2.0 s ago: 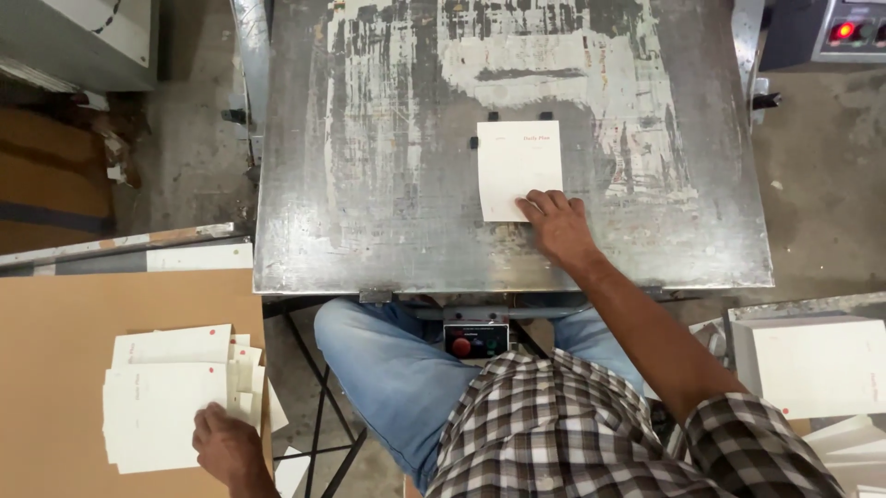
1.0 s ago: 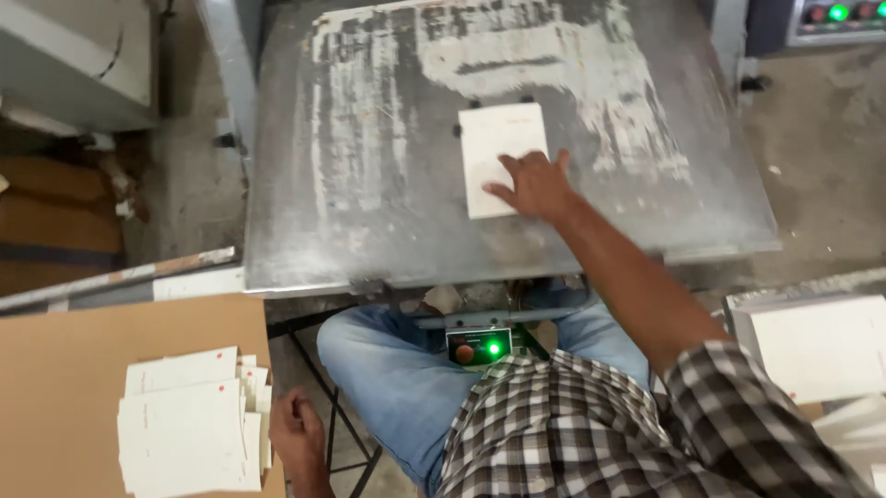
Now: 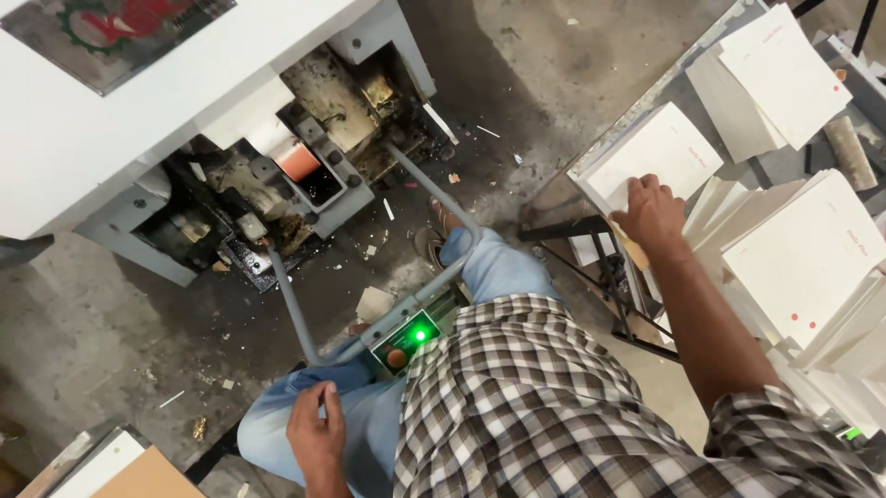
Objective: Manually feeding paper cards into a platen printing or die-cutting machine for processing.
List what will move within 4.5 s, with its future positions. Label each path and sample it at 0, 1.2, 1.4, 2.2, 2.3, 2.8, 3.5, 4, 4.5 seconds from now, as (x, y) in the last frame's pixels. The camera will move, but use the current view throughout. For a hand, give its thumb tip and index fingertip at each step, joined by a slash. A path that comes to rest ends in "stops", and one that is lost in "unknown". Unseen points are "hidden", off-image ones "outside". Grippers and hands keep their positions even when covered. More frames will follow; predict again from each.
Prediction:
white printed card: hidden (281, 195) (286, 199) outside outside outside outside stops
white printed card: (655, 162) (671, 151) (681, 114) (313, 211) (304, 214) (302, 213) (298, 207) hidden hidden
white printed card: hidden (631, 189) (631, 189) (631, 189) (631, 189) (631, 189) (631, 189) (631, 189) (656, 164)
left hand: (330, 387)/(326, 385) (347, 235)/(319, 213) (343, 247)/(343, 239) outside outside outside outside outside (235, 457)/(231, 458)
right hand: (613, 218)/(636, 182) (664, 186)/(657, 182) (678, 162)/(669, 162) (373, 243)/(341, 233) (364, 241)/(332, 233) (364, 241)/(331, 235) (298, 241)/(298, 200) (331, 186)/(321, 162) (605, 226)/(635, 184)

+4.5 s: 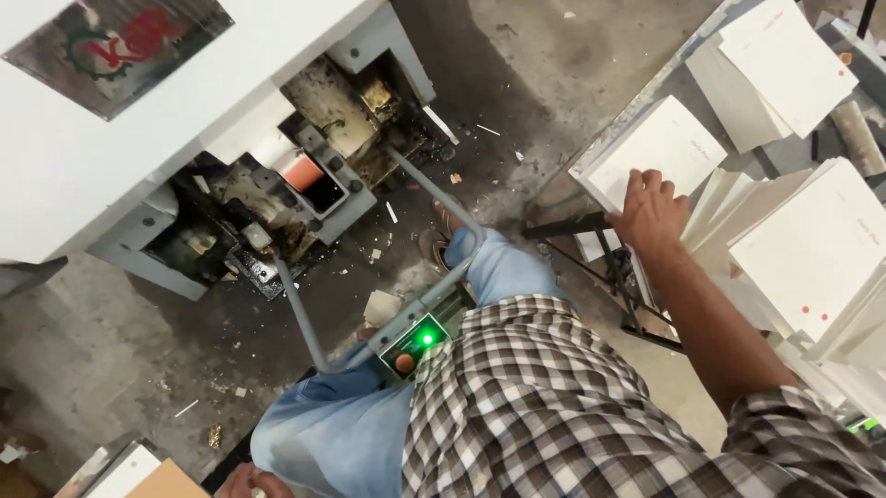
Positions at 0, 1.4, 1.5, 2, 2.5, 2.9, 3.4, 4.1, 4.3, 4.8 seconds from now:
white printed card: hidden (285, 211) (280, 210) (50, 336) outside outside outside stops
white printed card: (656, 155) (667, 142) (669, 138) (436, 114) (312, 208) (311, 205) (306, 211) hidden hidden hidden
white printed card: hidden (635, 175) (635, 175) (635, 175) (635, 175) (635, 175) (635, 175) (635, 175) (635, 175) (665, 150)
left hand: (249, 465)/(246, 467) (357, 248)/(350, 239) (349, 244)/(346, 238) (5, 404)/(2, 404) outside outside outside (275, 478)/(273, 483) (265, 465)/(266, 473) (280, 442)/(279, 452)
right hand: (607, 219)/(636, 176) (667, 188)/(658, 177) (672, 180)/(664, 172) (501, 173)/(473, 148) (377, 239)/(344, 229) (373, 236)/(341, 226) (333, 255)/(320, 214) (391, 195)/(385, 168) (546, 193)/(550, 165) (629, 209)/(640, 177)

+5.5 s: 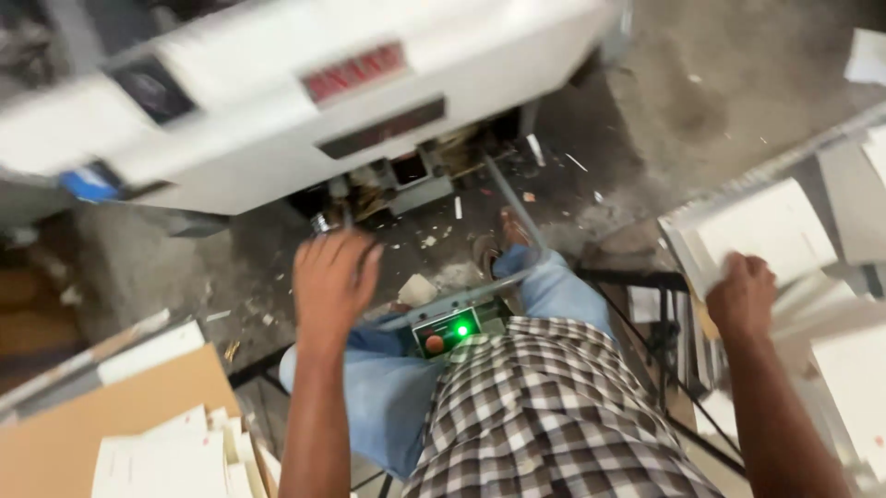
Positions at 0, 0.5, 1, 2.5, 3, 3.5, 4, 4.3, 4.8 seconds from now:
white printed card: hidden (405, 170) (184, 276) (133, 497) stops
white printed card: (766, 235) (797, 182) (435, 184) (412, 185) (379, 46) hidden hidden hidden (379, 116)
white printed card: hidden (750, 251) (750, 251) (750, 251) (750, 251) (760, 240) (759, 238) (765, 238) (816, 192)
left hand: (377, 251)/(366, 245) (423, 230)/(422, 215) (163, 330)/(162, 334) (329, 469)/(320, 462) unknown
right hand: (729, 278)/(728, 263) (806, 212)/(795, 214) (478, 225)/(455, 205) (418, 228)/(421, 183) (409, 108)/(417, 64) (671, 273)/(725, 240) (712, 281)/(723, 257) (731, 289)/(729, 269) (814, 220)/(814, 215)

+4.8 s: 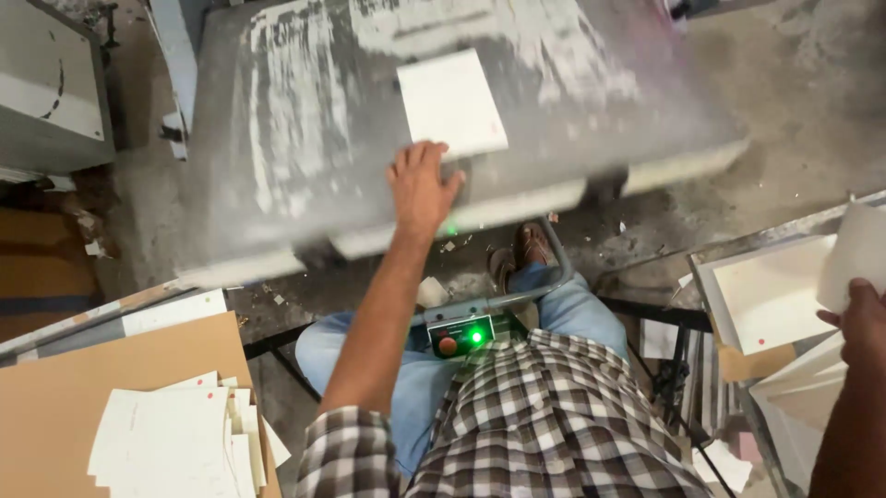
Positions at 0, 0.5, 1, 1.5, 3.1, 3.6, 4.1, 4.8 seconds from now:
white printed card: (453, 105) (440, 195) (29, 442) (173, 457) hidden hidden hidden (175, 444)
white printed card: (856, 256) (527, 162) (462, 167) (466, 168) hidden hidden hidden (465, 156)
white printed card: (773, 295) (773, 295) (773, 295) (773, 295) (773, 295) (805, 286) (795, 286) (843, 274)
left hand: (459, 176)/(443, 150) (413, 242)/(417, 233) outside (232, 448)/(220, 449) unknown
right hand: (853, 282)/(853, 277) (565, 204)/(549, 184) (490, 210)/(470, 192) (494, 214)/(473, 193) (600, 218)/(614, 188) (729, 321)/(768, 299) (739, 323)/(756, 299) (827, 309)/(823, 305)

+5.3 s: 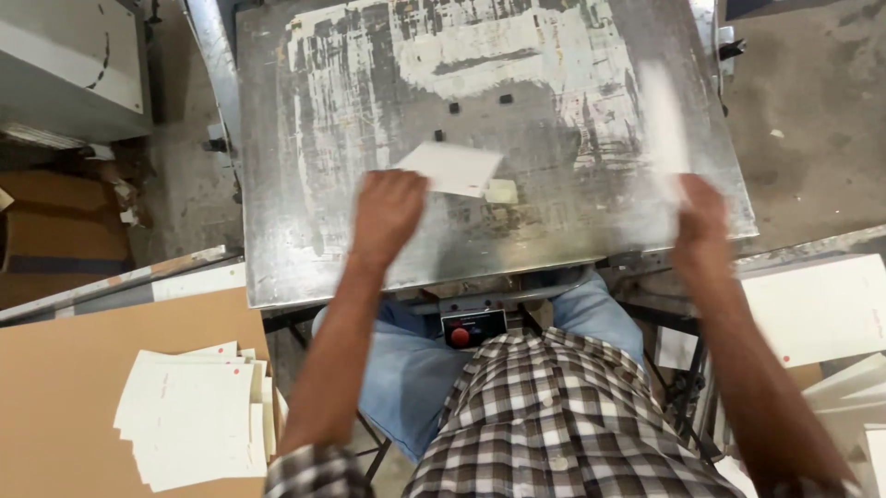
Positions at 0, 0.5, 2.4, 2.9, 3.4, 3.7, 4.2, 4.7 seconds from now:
white printed card: (450, 169) (54, 396) hidden hidden hidden (245, 384) stops
white printed card: (663, 131) (490, 160) hidden hidden hidden hidden (501, 161) (457, 178)
white printed card: (820, 310) (820, 310) (820, 310) (842, 306) (834, 312) (838, 307) (850, 304) (816, 208)
left hand: (416, 193)/(420, 185) (98, 453)/(108, 442) unknown
right hand: (693, 209)/(684, 189) (520, 214)/(500, 191) (643, 237)/(657, 216) (759, 339)/(801, 316) (768, 347)/(792, 320) (768, 347)/(792, 321) (784, 341)/(796, 316) (817, 257)/(804, 256)

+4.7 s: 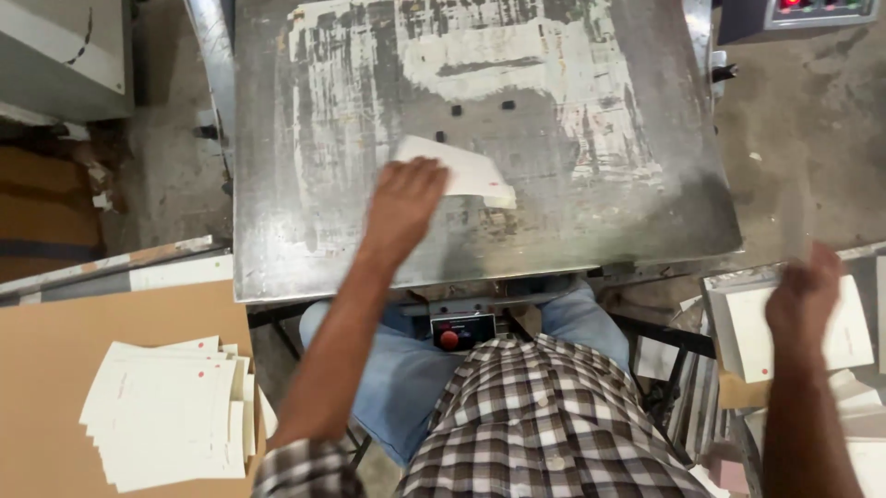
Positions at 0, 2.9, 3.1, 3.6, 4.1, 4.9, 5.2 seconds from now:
white printed card: (454, 169) hidden hidden (172, 409) (172, 409) (172, 409) hidden
white printed card: (797, 221) hidden hidden (519, 2) (501, 156) (68, 425) (139, 442)
white printed card: (839, 324) (820, 327) (820, 329) (828, 328) (863, 269) (491, 166) (485, 163)
left hand: (419, 193)/(438, 172) (299, 344)/(290, 329) (311, 329)/(300, 315) (470, 203)/(477, 183) (492, 220)/(500, 202) (94, 472)/(100, 471) (189, 449)/(189, 447)
right hand: (796, 268)/(783, 268) (753, 358)/(779, 337) (757, 360)/(782, 339) (786, 360)/(785, 343) (863, 306)/(870, 302) (521, 218)/(502, 195) (519, 211)/(499, 192)

